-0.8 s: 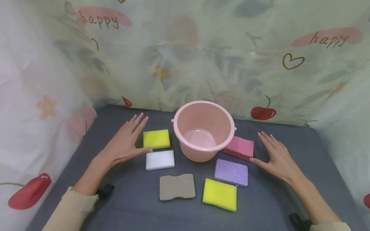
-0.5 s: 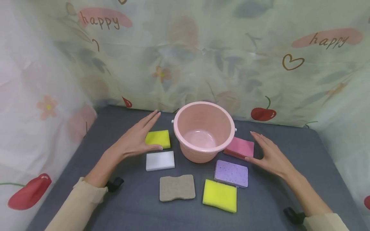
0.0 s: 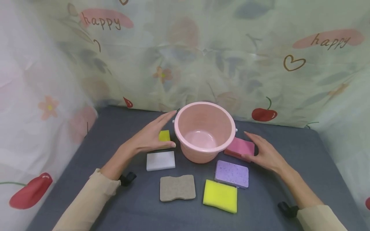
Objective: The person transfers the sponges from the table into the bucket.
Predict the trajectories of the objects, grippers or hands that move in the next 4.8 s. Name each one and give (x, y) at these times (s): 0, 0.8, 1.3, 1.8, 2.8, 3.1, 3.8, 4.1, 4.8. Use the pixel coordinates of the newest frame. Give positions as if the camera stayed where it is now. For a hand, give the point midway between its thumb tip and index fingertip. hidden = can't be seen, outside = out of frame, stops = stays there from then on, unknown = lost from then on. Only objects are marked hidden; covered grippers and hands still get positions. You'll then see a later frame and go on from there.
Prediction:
pink sponge: (240, 148) (241, 147) (250, 138) (256, 128) (251, 115) (243, 112) (226, 112) (218, 114) (207, 119)
left hand: (177, 127) (185, 125) stops
right hand: (240, 144) (238, 145) (246, 137) (253, 128) (248, 113) (240, 112) (222, 112) (215, 115) (205, 119)

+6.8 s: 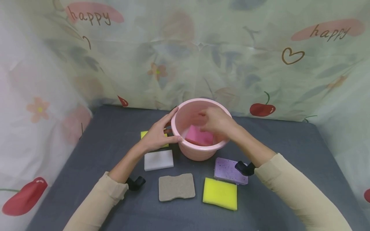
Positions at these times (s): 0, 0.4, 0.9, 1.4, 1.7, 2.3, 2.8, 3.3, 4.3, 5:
right hand: (199, 122) (201, 119) (213, 121) (227, 128) (234, 132) (238, 141) (238, 150) (236, 161) (230, 169) (230, 166)

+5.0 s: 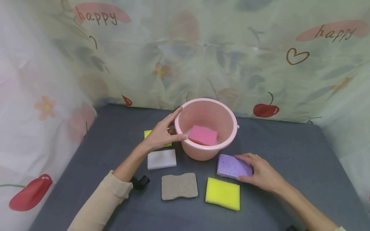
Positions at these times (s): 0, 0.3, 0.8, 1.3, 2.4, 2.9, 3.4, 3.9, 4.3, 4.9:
purple sponge: (235, 167) (237, 165) (240, 165) (243, 166) (238, 144) (229, 131) (219, 122) (208, 121) (201, 126) (198, 132)
right hand: (233, 166) (235, 163) (238, 163) (241, 164) (237, 145) (229, 132) (218, 123) (209, 121) (204, 126) (199, 132)

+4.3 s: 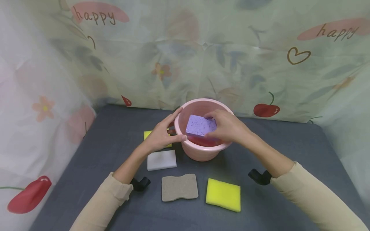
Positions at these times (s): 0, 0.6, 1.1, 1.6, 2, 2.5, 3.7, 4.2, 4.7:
purple sponge: (202, 127) (199, 133) (200, 136) stops
right hand: (204, 127) (199, 132) (198, 132) (199, 126) (206, 125) (219, 132) (228, 165) (227, 174) (224, 183)

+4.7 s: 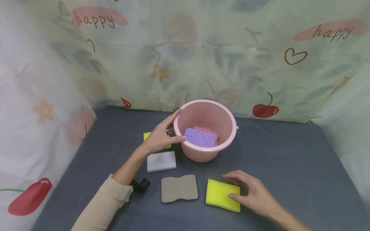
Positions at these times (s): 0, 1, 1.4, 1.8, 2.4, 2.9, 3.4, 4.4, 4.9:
yellow and green sponge: (223, 196) (222, 195) (222, 194) (224, 188) (227, 179) (229, 169) (229, 159) (222, 133) (214, 122)
right hand: (223, 183) (216, 193) (217, 192) (219, 187) (222, 177) (225, 168) (226, 157) (218, 132) (211, 123)

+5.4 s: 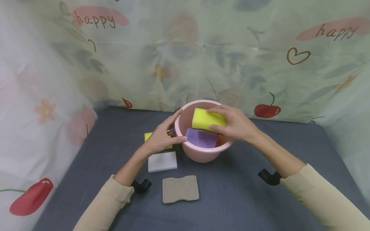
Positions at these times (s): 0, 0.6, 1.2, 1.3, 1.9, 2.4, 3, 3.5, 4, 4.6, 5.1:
yellow and green sponge: (209, 121) (205, 120) (202, 124) (202, 124) (205, 125) stops
left hand: (185, 123) (184, 123) (184, 123) (184, 123) (184, 123) (177, 124) (162, 131) (156, 134) (155, 135) (155, 139) (156, 140)
right hand: (207, 120) (204, 119) (201, 121) (201, 122) (204, 119) (215, 118) (228, 119) (232, 123) stops

